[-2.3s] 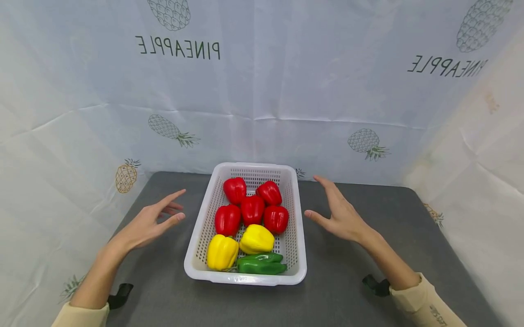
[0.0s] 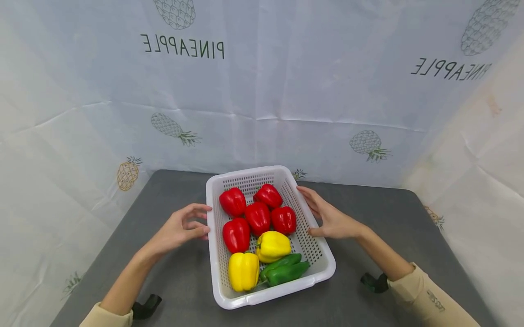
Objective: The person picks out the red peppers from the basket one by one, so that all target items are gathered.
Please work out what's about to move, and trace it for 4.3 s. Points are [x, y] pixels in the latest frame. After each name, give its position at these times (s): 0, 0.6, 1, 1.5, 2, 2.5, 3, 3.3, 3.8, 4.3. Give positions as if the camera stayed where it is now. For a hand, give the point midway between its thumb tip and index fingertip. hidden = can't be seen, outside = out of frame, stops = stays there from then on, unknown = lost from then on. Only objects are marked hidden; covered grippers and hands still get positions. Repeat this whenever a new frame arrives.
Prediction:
right hand: [302, 212] [302, 208] [302, 207] [296, 202] [284, 200] [265, 193] [245, 190] [234, 190] [227, 195] [224, 204]

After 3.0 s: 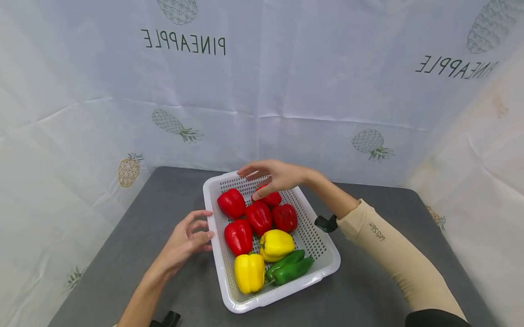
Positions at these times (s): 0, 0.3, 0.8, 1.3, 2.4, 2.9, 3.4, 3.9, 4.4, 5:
red bell pepper: [232, 203] [232, 203] [232, 203] [232, 203] [230, 204] [230, 204] [230, 202] [232, 192] [237, 181] [256, 172]
right hand: [245, 188] [234, 188] [228, 193] [225, 201] [225, 204] [226, 204] [226, 201] [230, 190] [237, 178] [257, 168]

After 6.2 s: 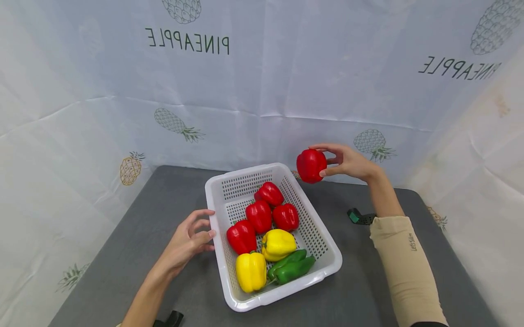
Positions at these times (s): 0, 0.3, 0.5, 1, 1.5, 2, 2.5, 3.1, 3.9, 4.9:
red bell pepper: [311, 165] [320, 168] [324, 170] [328, 179] [329, 186] stops
right hand: [315, 162] [325, 165] [329, 168] [332, 176] [331, 182] [329, 184] [328, 183] [327, 183] [331, 178] [315, 162]

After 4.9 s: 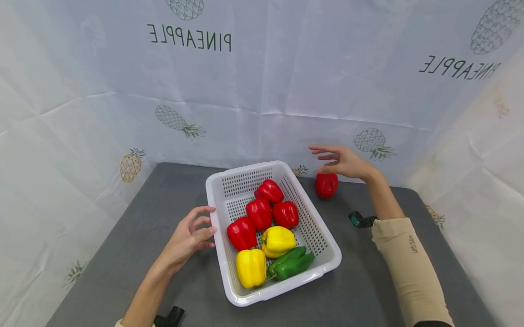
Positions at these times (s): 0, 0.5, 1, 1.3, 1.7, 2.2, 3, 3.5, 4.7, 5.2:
red bell pepper: [269, 192] [269, 192] [269, 192] [269, 192] [269, 192] [269, 192] [265, 192] [265, 192] [266, 181] [271, 174]
right hand: [316, 160] [296, 159] [277, 166] [266, 171] [261, 181] [260, 188] [258, 195] [258, 196] [261, 183] [268, 176]

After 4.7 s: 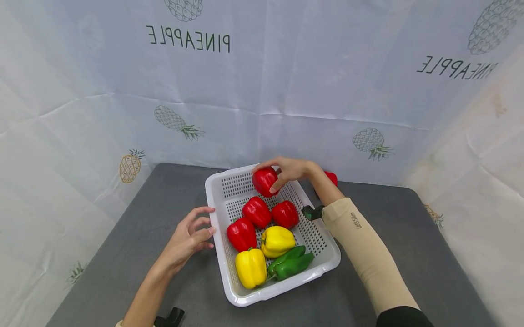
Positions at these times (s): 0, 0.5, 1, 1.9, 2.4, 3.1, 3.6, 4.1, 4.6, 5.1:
red bell pepper: [265, 181] [270, 174] [281, 170] [315, 167] [336, 170] [351, 178] [351, 183] [349, 186] stops
right hand: [261, 183] [267, 176] [280, 171] [316, 167] [338, 169] [351, 176] [351, 181] [347, 184] [345, 184] [343, 182]

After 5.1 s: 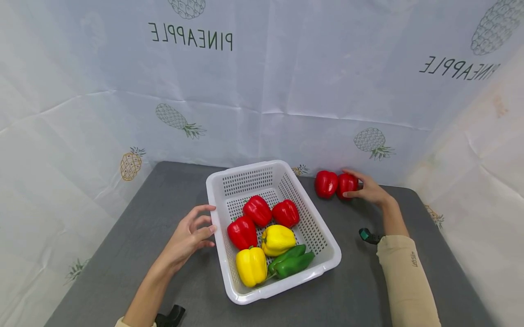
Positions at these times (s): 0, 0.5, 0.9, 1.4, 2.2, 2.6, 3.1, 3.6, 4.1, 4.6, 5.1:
right hand: [343, 182] [345, 182] [346, 182] [349, 178] [343, 167] [332, 164] [317, 162] [297, 165] [275, 171] [256, 186] [249, 201]

